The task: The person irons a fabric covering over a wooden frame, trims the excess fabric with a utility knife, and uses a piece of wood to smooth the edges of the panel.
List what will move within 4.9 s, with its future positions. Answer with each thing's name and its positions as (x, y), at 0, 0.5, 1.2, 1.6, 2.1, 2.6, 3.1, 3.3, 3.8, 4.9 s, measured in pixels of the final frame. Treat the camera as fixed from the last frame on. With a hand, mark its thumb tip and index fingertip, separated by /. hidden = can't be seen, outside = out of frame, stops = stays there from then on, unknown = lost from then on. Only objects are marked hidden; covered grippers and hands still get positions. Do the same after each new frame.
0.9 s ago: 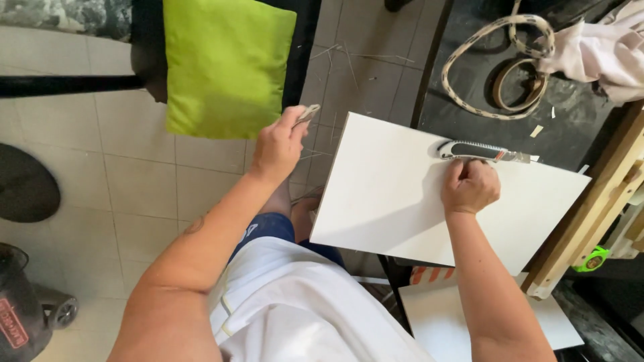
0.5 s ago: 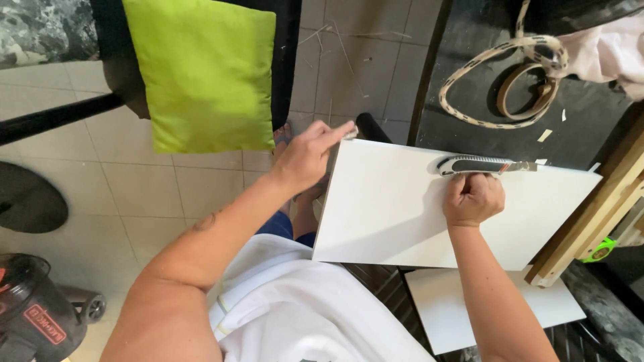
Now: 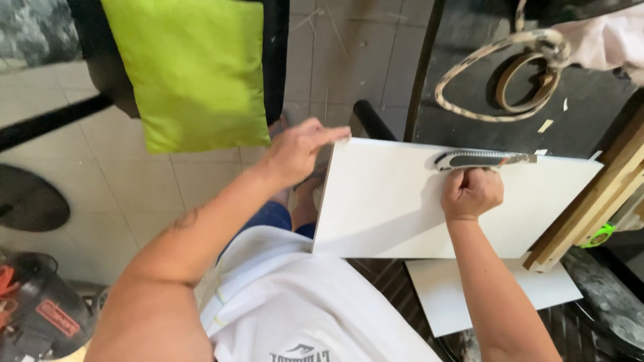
white rectangular panel: (448, 204) (448, 204) (448, 204) (448, 204) (449, 208) (452, 204) (498, 239) outside outside outside
small worn wood block: (341, 137) (291, 186) (327, 283) (421, 127) (498, 63) stops
gray and black utility knife: (482, 160) (482, 160) (482, 160) (482, 160) (501, 139) (523, 140) stops
left hand: (316, 142)/(342, 133) (282, 194)/(292, 190) (323, 288)/(327, 279) (415, 157)/(410, 137) (455, 140)/(473, 130) (436, 183)/(449, 137) (523, 187)/(516, 143) outside outside outside
right hand: (462, 171)/(465, 189) (464, 167)/(466, 184) (418, 201)/(422, 207) (404, 263)/(399, 266) (415, 250)/(405, 249) (406, 247)/(385, 242) (463, 293)/(449, 272) outside/(569, 326) outside outside

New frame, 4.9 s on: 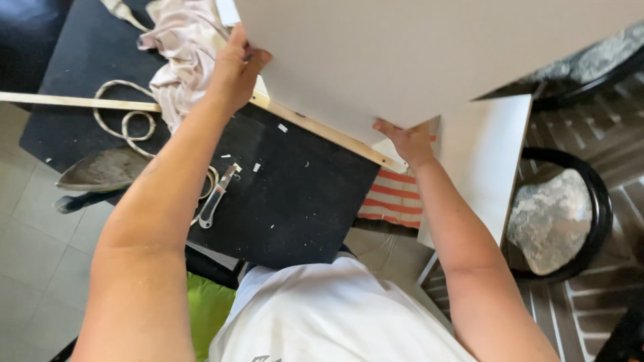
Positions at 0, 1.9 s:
white rectangular panel: (387, 50) (180, 118)
right hand: (375, 122)/(389, 100) (332, 121)/(322, 118)

